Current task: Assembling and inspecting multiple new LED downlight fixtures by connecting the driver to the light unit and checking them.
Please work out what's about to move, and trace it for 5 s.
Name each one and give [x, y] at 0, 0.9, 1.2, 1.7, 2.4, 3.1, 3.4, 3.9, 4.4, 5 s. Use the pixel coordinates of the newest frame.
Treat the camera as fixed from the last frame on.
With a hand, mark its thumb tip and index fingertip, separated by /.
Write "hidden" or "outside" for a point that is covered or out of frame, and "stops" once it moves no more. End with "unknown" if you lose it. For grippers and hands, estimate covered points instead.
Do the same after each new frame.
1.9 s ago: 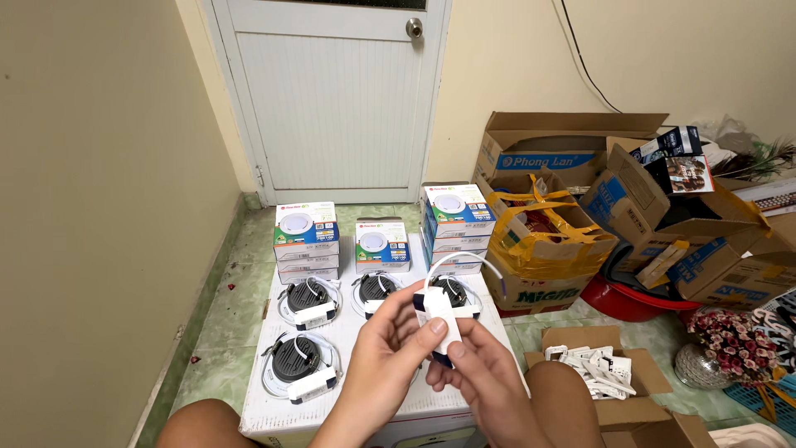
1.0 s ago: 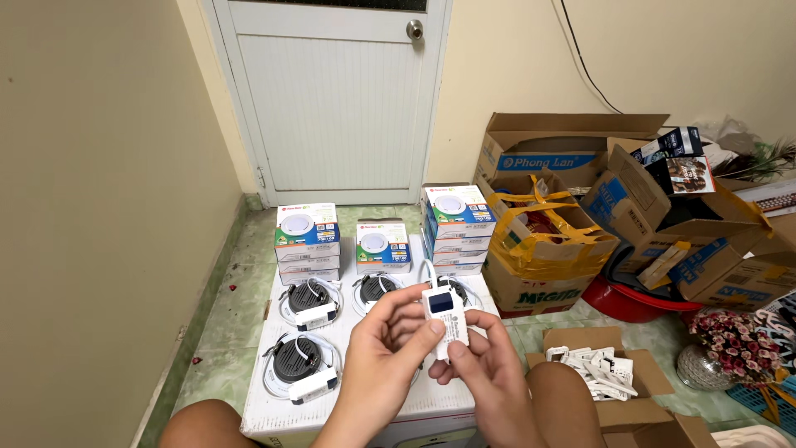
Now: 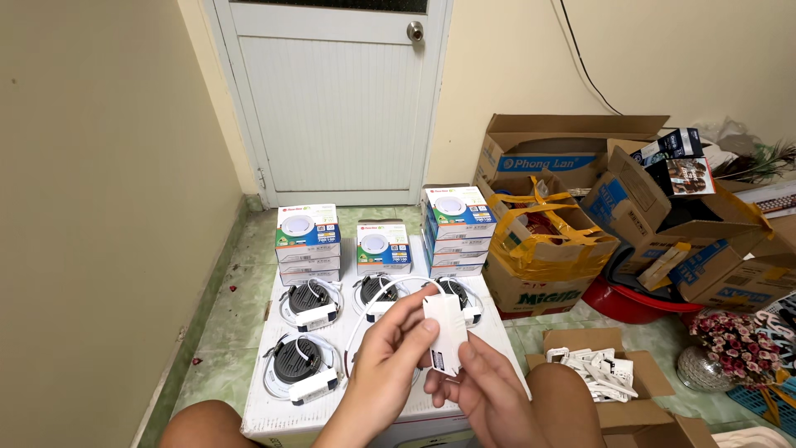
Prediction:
white LED driver with cable: [445, 332] [445, 340] [440, 333] [440, 333] [446, 337] [450, 351] [444, 341] [451, 354] [451, 355] [462, 373]
left hand: [431, 323]/[435, 287] [432, 328]/[442, 293] [436, 329]/[434, 288] [417, 315]/[428, 289] [432, 324]/[430, 294] [425, 320]/[433, 318] [431, 339]/[428, 299] [439, 366]/[438, 343] [443, 367]/[439, 348] [446, 390]/[440, 362]
right hand: [464, 346]/[435, 326] [462, 346]/[429, 345] [465, 344]/[442, 329] [454, 349]/[439, 325] [472, 339]/[459, 301] [479, 330]/[443, 322] [446, 361]/[463, 326] [450, 362]/[444, 327] [446, 365]/[445, 328] [471, 384]/[475, 353]

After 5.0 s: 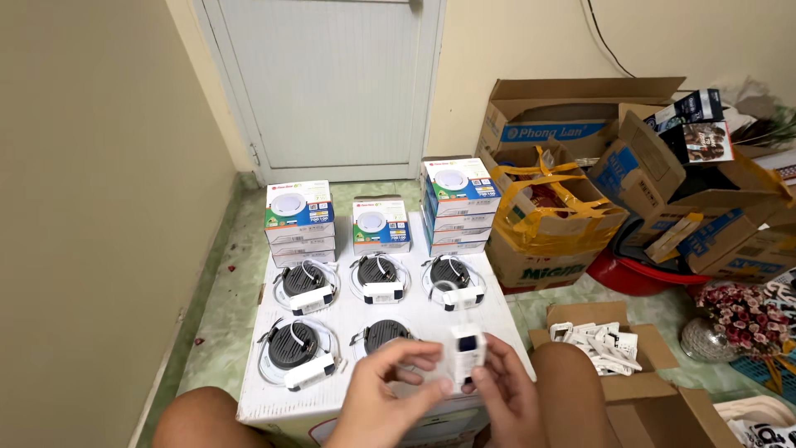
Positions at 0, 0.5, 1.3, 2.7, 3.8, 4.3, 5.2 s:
white LED driver with cable: [465, 357] [524, 369] [521, 391] [541, 383] [524, 395] [440, 420] [433, 383]
round LED downlight with black back: [387, 340] [391, 337] [397, 356] [403, 349] [398, 362] stops
left hand: [448, 379]/[441, 349] [424, 358]/[367, 320] [442, 387]/[368, 336] [423, 382]/[379, 331] [380, 408]/[365, 332] [328, 384]/[354, 337] [360, 390]/[356, 379]
right hand: [474, 369]/[478, 336] [519, 366]/[510, 346] [522, 386]/[516, 373] [540, 380]/[526, 366] [517, 398]/[520, 372] [441, 436]/[439, 411] [450, 386]/[435, 376]

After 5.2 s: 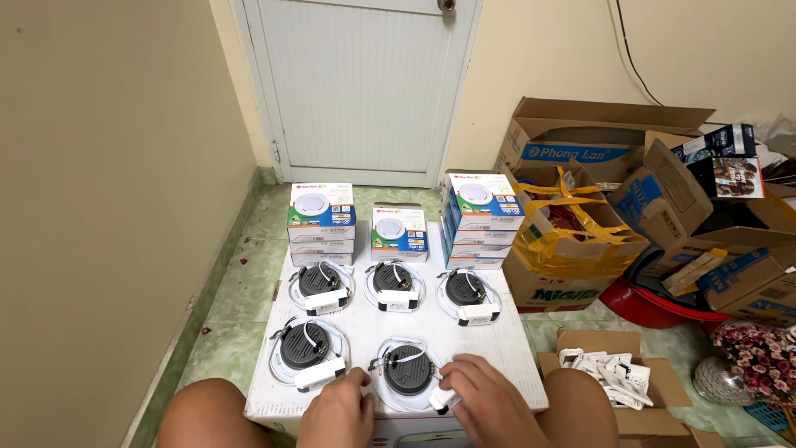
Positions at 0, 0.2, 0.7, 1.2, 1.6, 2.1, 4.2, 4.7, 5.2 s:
white LED driver with cable: [444, 396] [436, 403] [423, 400] [428, 398] [429, 404] [480, 371] hidden hidden [537, 392]
round LED downlight with black back: [407, 371] [407, 371] [412, 368] [415, 367] [417, 367] [441, 372] hidden hidden [496, 365]
white and blue downlight box: [399, 233] [399, 233] [399, 233] [399, 233] [399, 233] [399, 233] [405, 227] [407, 207] [410, 341]
left hand: [369, 395]/[365, 383] [395, 428]/[393, 346] [410, 431]/[404, 331] [418, 416]/[408, 335] [424, 385]/[421, 336] [456, 363]/[432, 339] [429, 227]/[379, 222] [424, 206]/[385, 189] [402, 303]/[408, 277]
right hand: [461, 400]/[447, 388] [437, 419]/[439, 395] [429, 408]/[426, 386] [428, 411]/[438, 380] [433, 411]/[447, 369] [478, 360]/[472, 343] unknown

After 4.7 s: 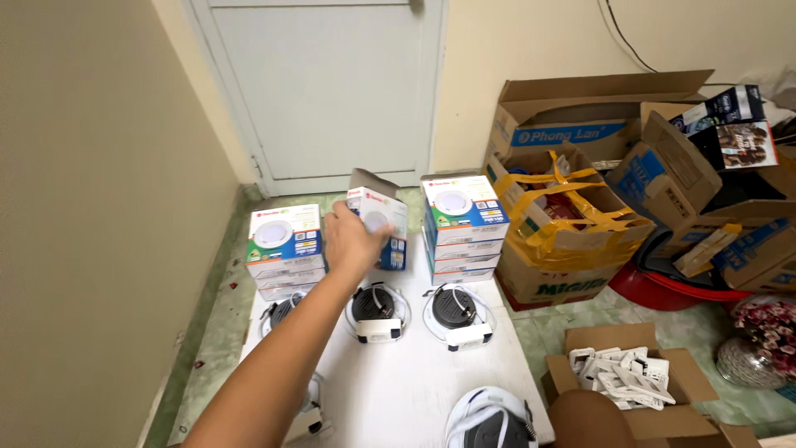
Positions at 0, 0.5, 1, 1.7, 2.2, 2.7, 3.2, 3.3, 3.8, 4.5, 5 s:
white LED driver with cable: hidden outside outside [459, 419] outside outside outside outside outside outside outside
round LED downlight with black back: hidden outside [342, 403] [417, 381] [381, 439] outside outside outside outside outside outside
white and blue downlight box: [378, 228] [366, 419] outside [401, 438] outside outside outside outside outside outside [371, 442]
left hand: [394, 227]/[350, 212] [362, 361]/[371, 325] [404, 372]/[426, 348] [391, 370]/[402, 330] [386, 400]/[390, 345] [377, 405]/[376, 383] [357, 416]/[371, 385] [358, 423]/[378, 388] [379, 427]/[390, 418] [391, 439]/[378, 382] [380, 403]/[364, 347]

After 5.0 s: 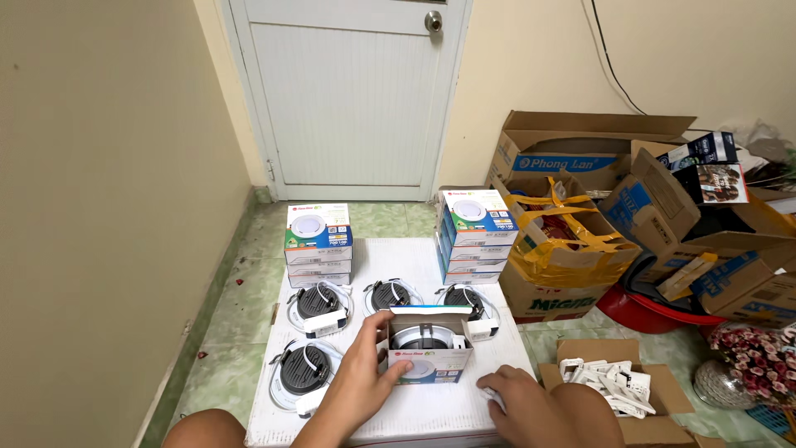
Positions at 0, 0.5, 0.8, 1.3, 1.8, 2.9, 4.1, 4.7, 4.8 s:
white and blue downlight box: [427, 355] [446, 397] stops
small white wire connector: [489, 393] [457, 364] [443, 350] [450, 341] [453, 339] [459, 339] [460, 343] stops
left hand: [407, 361]/[394, 314] [431, 372]/[439, 358] [435, 357]/[438, 329] [446, 354]/[446, 333] [447, 356]/[450, 330] [452, 359]/[453, 322] [456, 353]/[459, 331] stops
right hand: [493, 396]/[477, 383] [454, 377]/[450, 350] [439, 363]/[434, 333] [458, 355]/[446, 323] [456, 360]/[452, 320] [465, 348]/[457, 350] [467, 353]/[458, 343] [461, 361]/[462, 326] [462, 361]/[463, 327]

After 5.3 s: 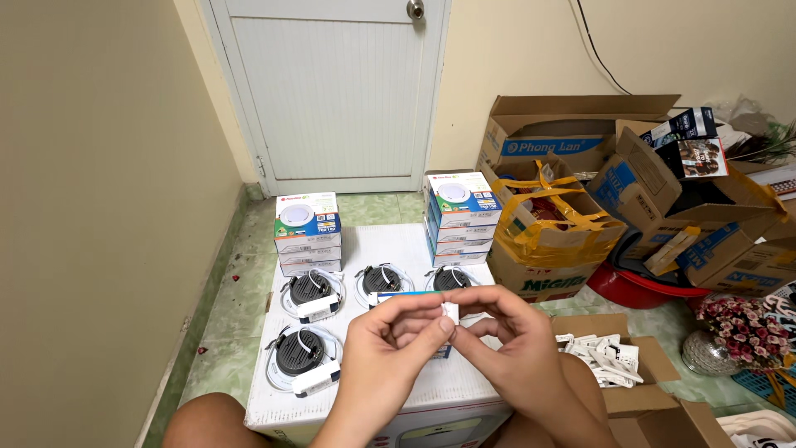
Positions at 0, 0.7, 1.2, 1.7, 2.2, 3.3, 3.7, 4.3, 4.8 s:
white and blue downlight box: [420, 326] [420, 326] [420, 326] [420, 326] [420, 326] [407, 282] [400, 278] [412, 291] [416, 301]
small white wire connector: [450, 314] [446, 314] [448, 314] [447, 312] [447, 314] [414, 333] hidden hidden hidden
left hand: [448, 322]/[444, 298] [442, 322]/[440, 303] [439, 320]/[441, 302] [445, 321]/[441, 303] [452, 325]/[442, 305] [377, 330]/[394, 305] [371, 316]/[386, 307] [394, 318]/[401, 307] [397, 328]/[400, 323]
right hand: [447, 329]/[452, 300] [443, 326]/[445, 297] [443, 330]/[452, 298] [444, 327]/[450, 301] [444, 328]/[447, 303] [421, 338]/[406, 326] [468, 311]/[444, 301] [447, 320]/[443, 313] [449, 333]/[444, 323]

